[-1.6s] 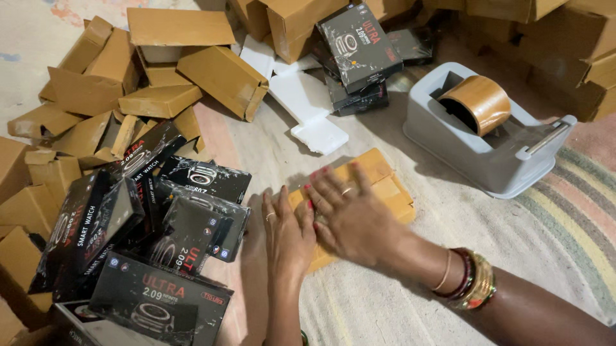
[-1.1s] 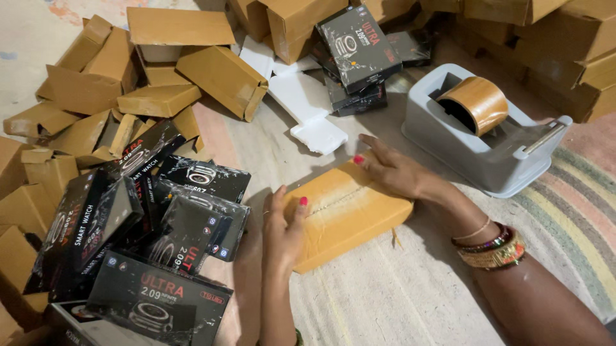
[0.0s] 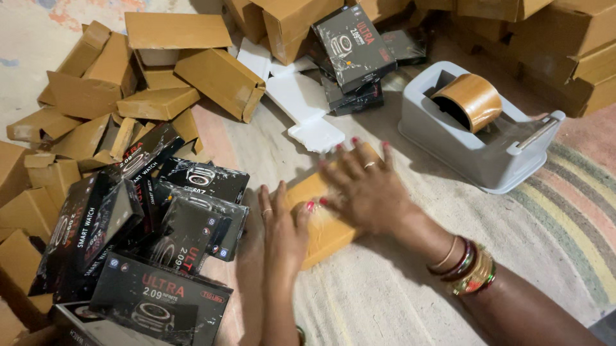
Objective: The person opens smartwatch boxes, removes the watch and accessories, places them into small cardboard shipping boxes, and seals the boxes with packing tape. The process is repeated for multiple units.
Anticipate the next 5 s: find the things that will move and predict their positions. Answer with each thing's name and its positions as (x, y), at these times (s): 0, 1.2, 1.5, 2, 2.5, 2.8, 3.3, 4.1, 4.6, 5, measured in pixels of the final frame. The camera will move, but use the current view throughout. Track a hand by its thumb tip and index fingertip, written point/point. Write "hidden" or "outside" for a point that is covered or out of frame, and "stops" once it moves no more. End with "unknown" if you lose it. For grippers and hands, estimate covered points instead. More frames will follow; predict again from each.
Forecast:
taped brown cardboard box: (332, 207) (359, 251) (365, 250) (356, 228) (339, 219) (332, 230) (321, 223) hidden outside (424, 6)
left hand: (303, 208)/(280, 183) (294, 230)/(278, 203) (297, 229)/(278, 194) (298, 233)/(253, 181) (268, 238)/(257, 191) (292, 216)/(269, 187) (294, 214)/(259, 191) (275, 197)/(297, 207) (312, 211)/(296, 194) (310, 210)/(295, 193)
right hand: (321, 202)/(317, 162) (369, 178)/(371, 146) (373, 173)/(375, 142) (367, 187)/(364, 148) (384, 186)/(361, 155) (381, 171)/(357, 160) (335, 224)/(321, 187) (371, 164)/(322, 139) outside (371, 72)/(371, 44)

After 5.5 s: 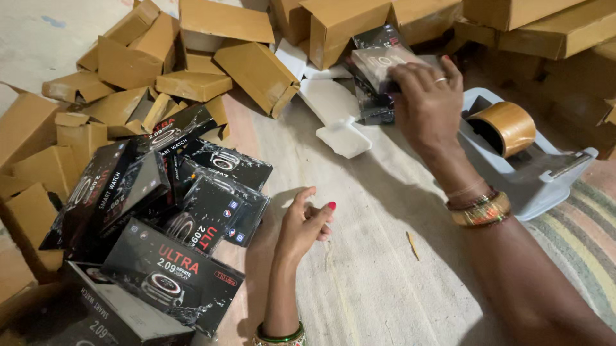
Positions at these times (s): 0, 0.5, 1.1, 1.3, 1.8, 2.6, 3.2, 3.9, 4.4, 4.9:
black Ultra smartwatch box: (387, 67) (348, 176) (341, 176) (340, 180) (339, 185) (361, 215) (371, 192) (372, 195) (405, 145) (430, 98)
brown cardboard box with open end flap: (257, 77) (257, 77) (257, 77) (257, 77) (257, 77) (257, 77) (257, 77) (264, 66) (304, 99) (466, 244)
left hand: (330, 206)/(313, 190) (296, 193)/(300, 187) (312, 205)/(288, 173) (312, 198)/(284, 168) (291, 188)/(285, 171) (327, 228)/(313, 212) (296, 187)/(283, 175) (296, 95)/(282, 85) (311, 110)/(304, 107) (472, 269)/(465, 205)
right hand: (400, 89)/(399, 71) (393, 137)/(383, 139) (384, 139)/(377, 144) (385, 136)/(375, 147) (382, 138)/(372, 153) (383, 216)/(356, 193) (376, 177)/(374, 178) (376, 174)/(375, 178) (431, 126)/(409, 126) (463, 97)/(440, 97)

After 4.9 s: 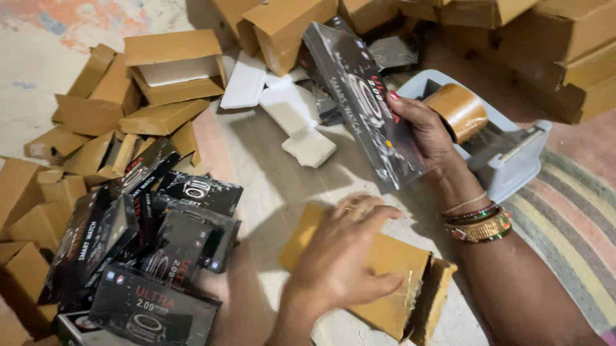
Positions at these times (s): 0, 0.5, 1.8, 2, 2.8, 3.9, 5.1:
black Ultra smartwatch box: (364, 102) (364, 100) (337, 108) (335, 112) (327, 124) (315, 122) (315, 122)
brown cardboard box with open end flap: (371, 269) (337, 271) (275, 252) (274, 254) (285, 261) (298, 246) (346, 238)
left hand: (405, 281)/(399, 214) (322, 252)/(278, 247) (333, 215)/(318, 206) (332, 207)/(318, 199) (337, 225)/(325, 210) (314, 181)/(299, 167) (311, 187)/(309, 178)
right hand: (394, 98)/(374, 100) (392, 94)/(373, 98) (353, 122)/(349, 112) (347, 130)/(346, 117) (349, 139)/(358, 119) (338, 165)/(336, 159) (339, 188)/(334, 177)

